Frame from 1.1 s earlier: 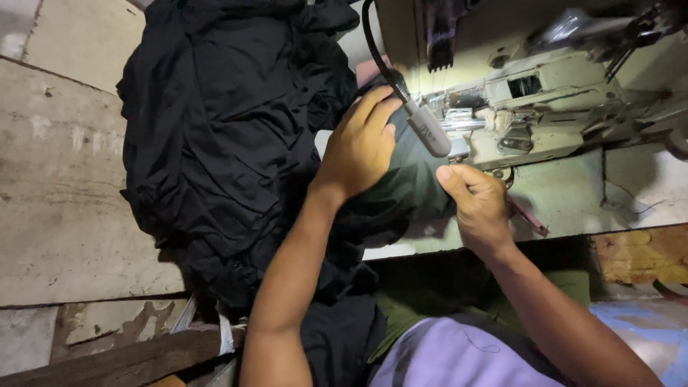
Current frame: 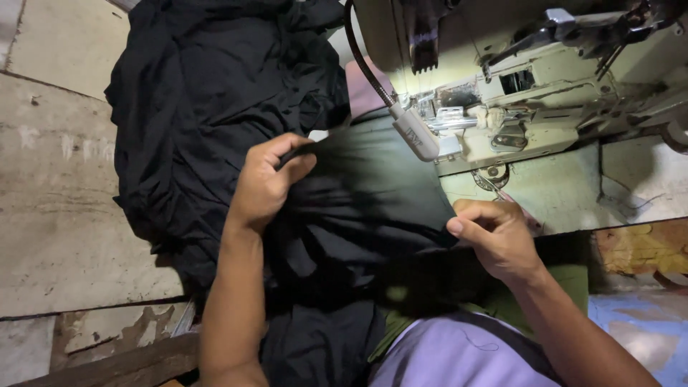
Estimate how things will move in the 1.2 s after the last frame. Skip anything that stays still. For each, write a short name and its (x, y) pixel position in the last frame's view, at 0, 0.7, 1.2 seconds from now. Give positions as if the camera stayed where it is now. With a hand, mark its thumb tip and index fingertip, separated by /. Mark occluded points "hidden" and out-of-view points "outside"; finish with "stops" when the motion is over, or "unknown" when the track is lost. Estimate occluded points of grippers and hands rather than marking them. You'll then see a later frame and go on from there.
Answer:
black fabric garment: (365, 199) (384, 209) (384, 219)
left hand: (317, 153)/(323, 146) (407, 147)/(408, 144) (420, 169)/(416, 153)
right hand: (446, 223)/(456, 237) (446, 189)/(455, 207) (445, 213)/(448, 226)

